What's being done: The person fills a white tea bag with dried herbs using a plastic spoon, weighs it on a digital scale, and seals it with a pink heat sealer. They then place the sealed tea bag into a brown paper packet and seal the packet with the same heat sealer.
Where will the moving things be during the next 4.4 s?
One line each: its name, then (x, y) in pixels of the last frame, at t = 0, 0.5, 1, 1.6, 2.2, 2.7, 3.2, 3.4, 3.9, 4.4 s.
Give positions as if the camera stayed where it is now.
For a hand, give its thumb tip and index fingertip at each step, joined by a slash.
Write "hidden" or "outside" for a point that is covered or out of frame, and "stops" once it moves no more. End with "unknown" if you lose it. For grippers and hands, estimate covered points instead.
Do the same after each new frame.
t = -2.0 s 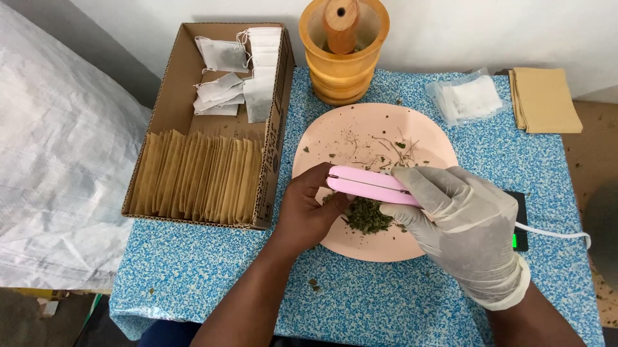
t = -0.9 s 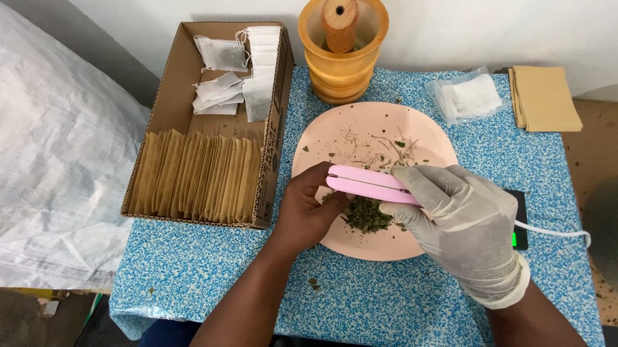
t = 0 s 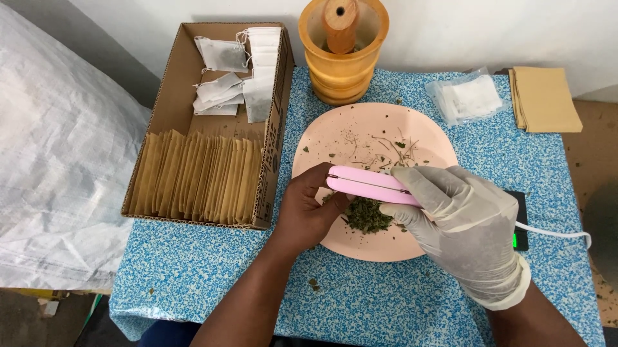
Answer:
pink heat sealer: (391, 189) (391, 188) (461, 146) (554, 158) (542, 171) stops
brown paper packet: hidden hidden (359, 184) (355, 183) (357, 188) (369, 196) (380, 207) (375, 221) (372, 226) (126, 151)
left hand: (351, 193)/(355, 178) (350, 193)/(356, 178) (352, 188)/(353, 179) (354, 189)/(353, 170) (360, 190)/(358, 172) (369, 197)/(366, 178) (366, 203)/(358, 176) (367, 189)/(364, 161) (361, 188)/(386, 176) (86, 180)/(70, 172)
right hand: (382, 195)/(399, 168) (381, 199)/(398, 168) (464, 165)/(459, 121) (550, 176)/(568, 167) (532, 185)/(573, 168) (499, 183)/(526, 154) (394, 222)/(395, 201) (392, 224)/(392, 202) (394, 233)/(399, 197) (419, 221)/(428, 187)

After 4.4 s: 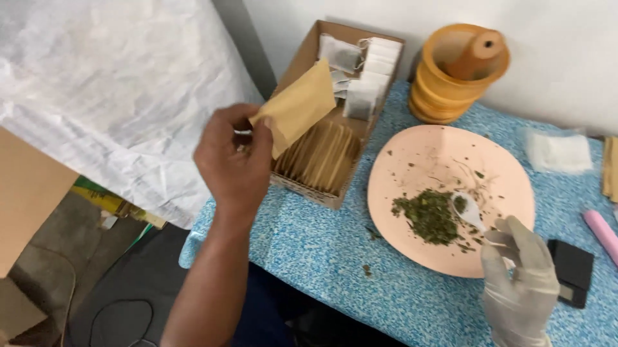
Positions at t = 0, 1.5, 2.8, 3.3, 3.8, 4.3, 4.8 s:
brown paper packet: (295, 107) (303, 128) hidden hidden hidden hidden hidden
left hand: (261, 120)/(255, 110) (296, 150)/(295, 136) (356, 126)/(339, 125) (354, 137)/(341, 116) (349, 138)/(353, 112) (355, 143)/(356, 119) (347, 88)/(350, 71)
right hand: (491, 246)/(509, 219) (481, 248)/(506, 220) (492, 246)/(506, 226) (490, 248)/(509, 223) (489, 248)/(504, 227) (489, 247)/(506, 224) (470, 256)/(485, 227)

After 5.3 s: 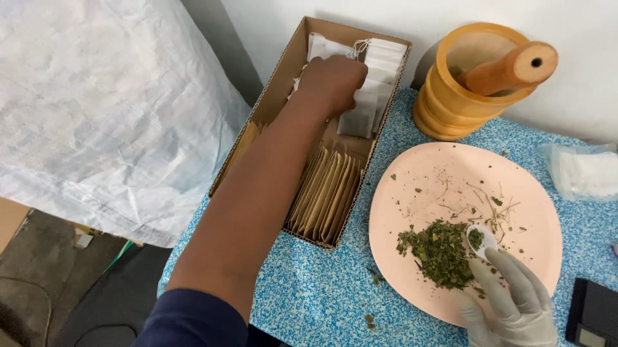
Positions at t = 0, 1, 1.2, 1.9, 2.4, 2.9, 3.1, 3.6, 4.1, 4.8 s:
white drawstring tea bag: (359, 115) (366, 87) (373, 99) (510, 287) (501, 269) (487, 248) (478, 245) stops
left hand: (333, 95)/(344, 90) (359, 70)/(356, 67) (371, 76)/(342, 78) (495, 265)/(515, 256) (500, 263)/(507, 246) (470, 239)/(486, 236) (451, 237)/(476, 237) (459, 232)/(466, 227) stops
right hand: (466, 295)/(477, 262) (460, 288)/(472, 261) (470, 293)/(480, 269) (494, 298)/(532, 260) (493, 285)/(520, 256) (571, 298)/(592, 281) outside outside outside outside

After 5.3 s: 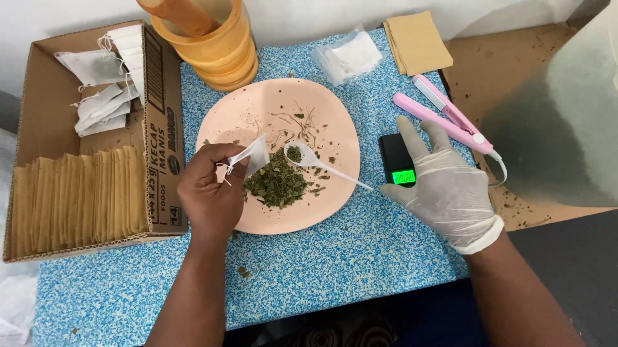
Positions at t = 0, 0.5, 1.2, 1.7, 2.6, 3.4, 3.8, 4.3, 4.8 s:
white drawstring tea bag: (253, 155) (254, 156) (258, 160) (261, 161) (295, 176) (305, 173) (305, 170) (308, 169) (308, 165)
left hand: (245, 156)/(240, 148) (247, 157)/(240, 149) (249, 159)/(240, 150) (250, 158)/(241, 148) (285, 176)/(262, 166) (269, 178)/(243, 144) (263, 165)/(258, 156) (257, 170)/(241, 140) (266, 166)/(261, 156)
right hand: (383, 191)/(400, 118) (388, 184)/(396, 118) (431, 137)/(447, 92) (444, 127)/(461, 93) (312, 202)/(308, 176) (324, 190)/(323, 176) (328, 186)/(329, 171) (326, 187)/(329, 172) (329, 180)/(331, 164)

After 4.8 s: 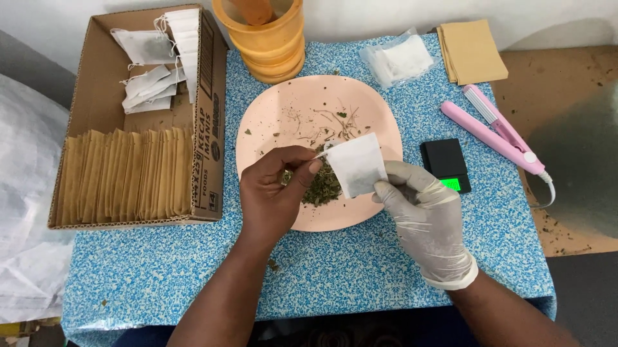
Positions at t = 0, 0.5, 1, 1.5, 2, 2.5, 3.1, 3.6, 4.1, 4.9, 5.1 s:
white drawstring tea bag: (356, 166) (359, 163) (353, 168) (343, 174) (351, 166) (346, 169) (450, 133) (445, 145) stops
left hand: (315, 162)/(312, 152) (295, 151)/(303, 148) (325, 171)/(320, 163) (334, 174)/(317, 145) (319, 167)/(315, 144) (347, 193)/(327, 143) (316, 163)/(301, 128) stops
right hand: (374, 184)/(378, 167) (374, 183)/(378, 165) (368, 187)/(372, 169) (360, 196)/(363, 176) (366, 189)/(369, 169) (359, 193)/(362, 173) (465, 153)/(469, 130) (460, 160)/(468, 139) (486, 147)/(493, 131) (504, 134)/(504, 123) (502, 135)/(504, 123)

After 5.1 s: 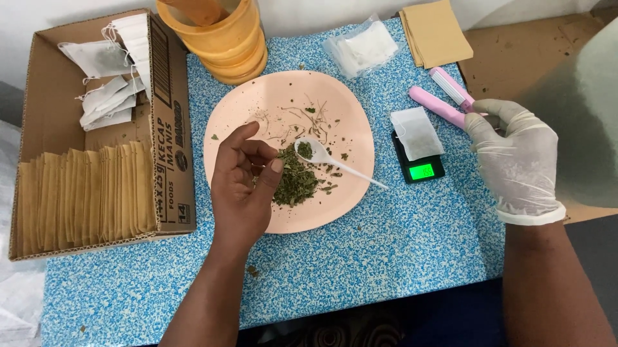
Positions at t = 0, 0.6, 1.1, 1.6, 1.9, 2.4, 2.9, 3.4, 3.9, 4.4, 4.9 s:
white drawstring tea bag: (417, 133) (417, 133) (417, 133) (417, 133) (415, 134) (416, 129) (371, 122) (291, 162) (263, 153) (265, 152) (286, 156)
white plastic spoon: (336, 163) (336, 163) (336, 163) (336, 163) (336, 163) (336, 163) (336, 163) (329, 161) (323, 159) (313, 160) (308, 144)
left hand: (277, 163)/(255, 128) (278, 164)/(256, 128) (277, 164)/(257, 128) (278, 164)/(258, 128) (277, 164)/(257, 128) (277, 163)/(260, 129) (294, 170)/(285, 138) (293, 168)/(288, 150) (249, 155)/(254, 151) (253, 155)/(257, 149) (270, 166)/(271, 151)
right hand: (468, 116)/(468, 104) (465, 114)/(467, 104) (463, 116)/(466, 105) (441, 139)/(443, 111) (433, 139)/(438, 115) (444, 138)/(436, 107) (395, 143)/(407, 113) (311, 179)/(321, 146) (339, 180)/(351, 164) (345, 170)/(346, 161) (354, 151)/(354, 143)

